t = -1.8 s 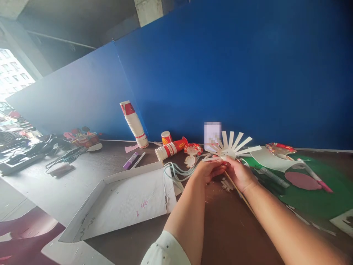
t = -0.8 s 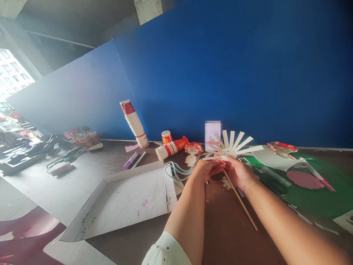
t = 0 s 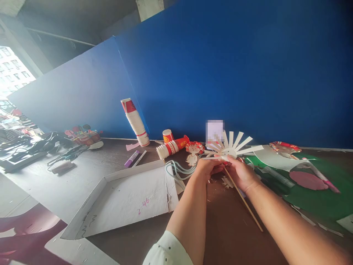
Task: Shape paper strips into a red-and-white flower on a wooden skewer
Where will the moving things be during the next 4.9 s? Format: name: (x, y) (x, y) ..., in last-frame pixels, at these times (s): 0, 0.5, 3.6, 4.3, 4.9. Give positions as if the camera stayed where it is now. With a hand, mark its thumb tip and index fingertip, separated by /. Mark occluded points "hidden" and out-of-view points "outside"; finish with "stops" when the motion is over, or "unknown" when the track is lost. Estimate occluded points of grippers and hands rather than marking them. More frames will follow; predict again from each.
left hand: (224, 160)/(222, 159) (222, 157)/(221, 158) (206, 157)/(213, 159) (211, 161)/(213, 162) (209, 158)/(211, 161)
right hand: (225, 156)/(218, 154) (221, 160)/(218, 153) (212, 168)/(211, 162) (213, 167)/(211, 159) (214, 168)/(211, 159)

